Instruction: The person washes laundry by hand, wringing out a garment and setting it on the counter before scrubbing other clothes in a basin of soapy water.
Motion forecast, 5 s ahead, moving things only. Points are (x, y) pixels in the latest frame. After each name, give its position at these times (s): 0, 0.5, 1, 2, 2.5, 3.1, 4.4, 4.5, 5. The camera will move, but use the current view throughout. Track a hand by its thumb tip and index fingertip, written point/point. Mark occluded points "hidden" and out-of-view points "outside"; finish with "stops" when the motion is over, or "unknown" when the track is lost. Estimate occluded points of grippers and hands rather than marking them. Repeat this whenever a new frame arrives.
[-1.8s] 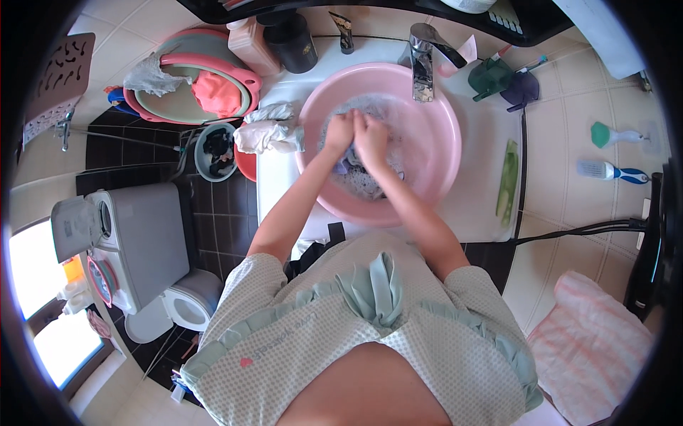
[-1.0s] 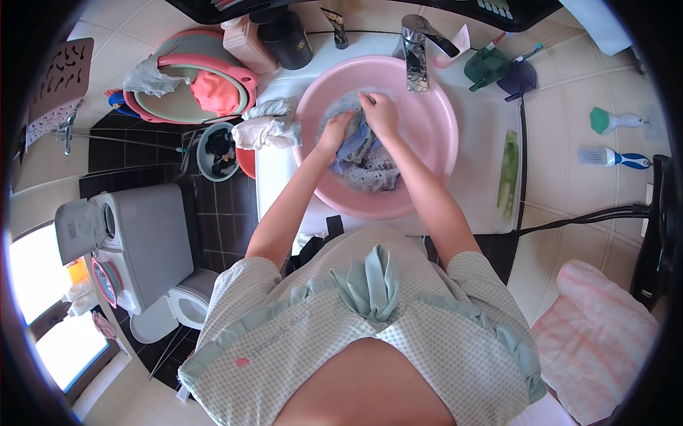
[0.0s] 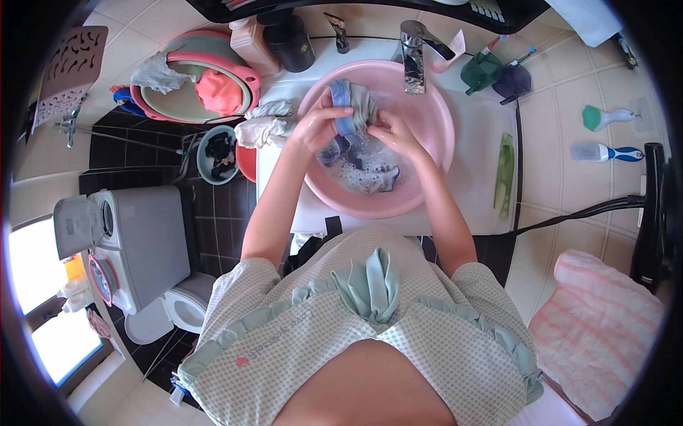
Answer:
gray underwear with blue waistband: (353, 109) (362, 127) (360, 135) (354, 139) (358, 146) (363, 133) (359, 145) (356, 141) (359, 138)
left hand: (344, 103)/(353, 86) (332, 111)/(327, 91) (347, 120)/(349, 119) (346, 110)/(348, 119) (359, 108)/(363, 120) (346, 124)/(335, 112) (354, 132)/(339, 132) (352, 123)/(342, 129) (362, 114)/(365, 122)
right hand: (367, 131)/(365, 117) (386, 108)/(388, 96) (376, 123)/(378, 120) (354, 117)/(360, 122) (363, 103)/(363, 113) (379, 118)/(382, 109) (365, 129)/(379, 123) (360, 121)/(374, 119) (369, 104)/(371, 107)

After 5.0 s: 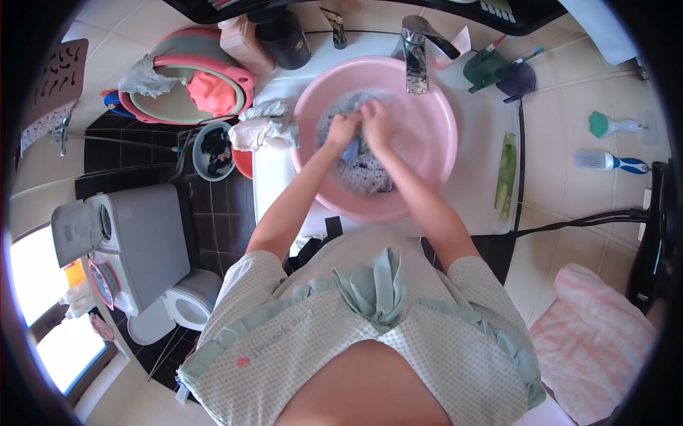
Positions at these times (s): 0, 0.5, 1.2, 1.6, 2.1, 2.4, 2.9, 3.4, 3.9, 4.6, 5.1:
gray underwear with blue waistband: (356, 138) (362, 132) (352, 138) (355, 136) (342, 140) (343, 136) (364, 146) (360, 141) (365, 129) (367, 149) (375, 166)
left hand: (358, 113)/(362, 121) (366, 124)/(365, 127) (338, 136)/(344, 122) (346, 139)/(350, 118) (338, 116)/(344, 124) (340, 147)/(346, 128) (334, 143)/(336, 122) (346, 148)/(336, 140) (349, 136)/(345, 115) (332, 110)/(342, 111) (357, 186)/(360, 182)
right hand: (366, 103)/(368, 106) (377, 99)/(384, 99) (354, 131)/(363, 128) (367, 99)/(369, 104) (358, 133)/(354, 109) (363, 140)/(362, 119) (381, 152)/(381, 127) (374, 125)/(380, 122) (396, 101)/(386, 104) (372, 149)/(360, 145) (387, 176)/(384, 163)

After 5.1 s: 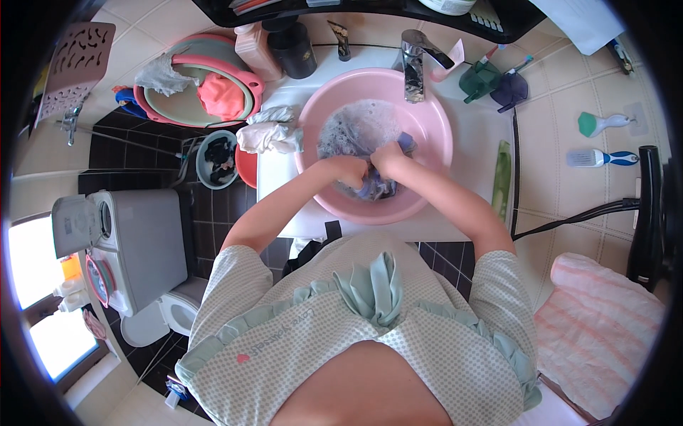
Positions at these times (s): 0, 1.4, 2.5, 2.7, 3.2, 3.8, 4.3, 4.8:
gray underwear with blue waistband: (376, 173) (355, 152) (354, 147) (354, 140) (364, 127) (367, 138) (368, 165) (363, 164)
left hand: (358, 190)/(362, 187) (323, 157)/(324, 158) (307, 140)/(313, 136) (298, 134)/(305, 131) (287, 108)/(287, 101) (313, 127)/(312, 119) (339, 173)/(332, 170) (315, 172)/(321, 170)
right hand: (387, 182)/(384, 171) (373, 137)/(379, 122) (373, 158)/(376, 142) (382, 155)/(392, 147) (433, 117)/(439, 116) (435, 126)/(432, 124) (407, 182)/(405, 176) (415, 156)/(413, 155)

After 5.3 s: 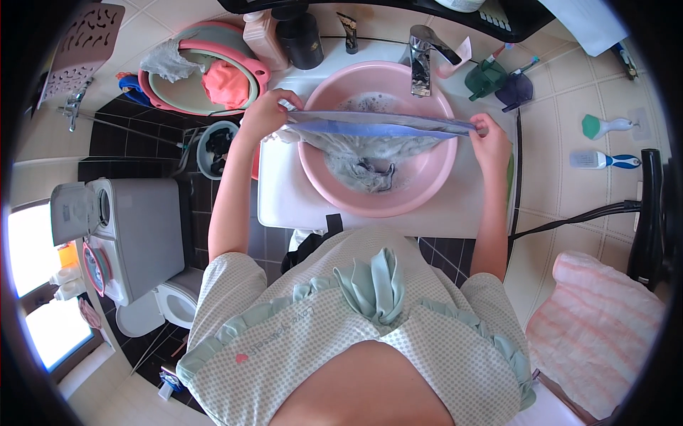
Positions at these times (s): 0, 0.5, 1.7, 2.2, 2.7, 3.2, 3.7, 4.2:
gray underwear with blue waistband: (376, 136) (380, 110) (372, 129) (372, 132) (365, 137) (366, 133) (368, 133) (362, 145)
left hand: (281, 116)/(297, 108) (289, 76)/(299, 71) (333, 153)/(345, 134) (339, 115)/(342, 108) (345, 117)/(355, 123) (342, 106)/(338, 103) (355, 121)/(358, 119) (354, 124)/(350, 119)
right hand: (474, 130)/(476, 121) (477, 94)/(468, 87) (378, 161)/(377, 148) (406, 112)/(400, 113) (376, 117)/(382, 115) (381, 114)/(376, 118) (375, 118)/(370, 122) (368, 130)/(368, 123)

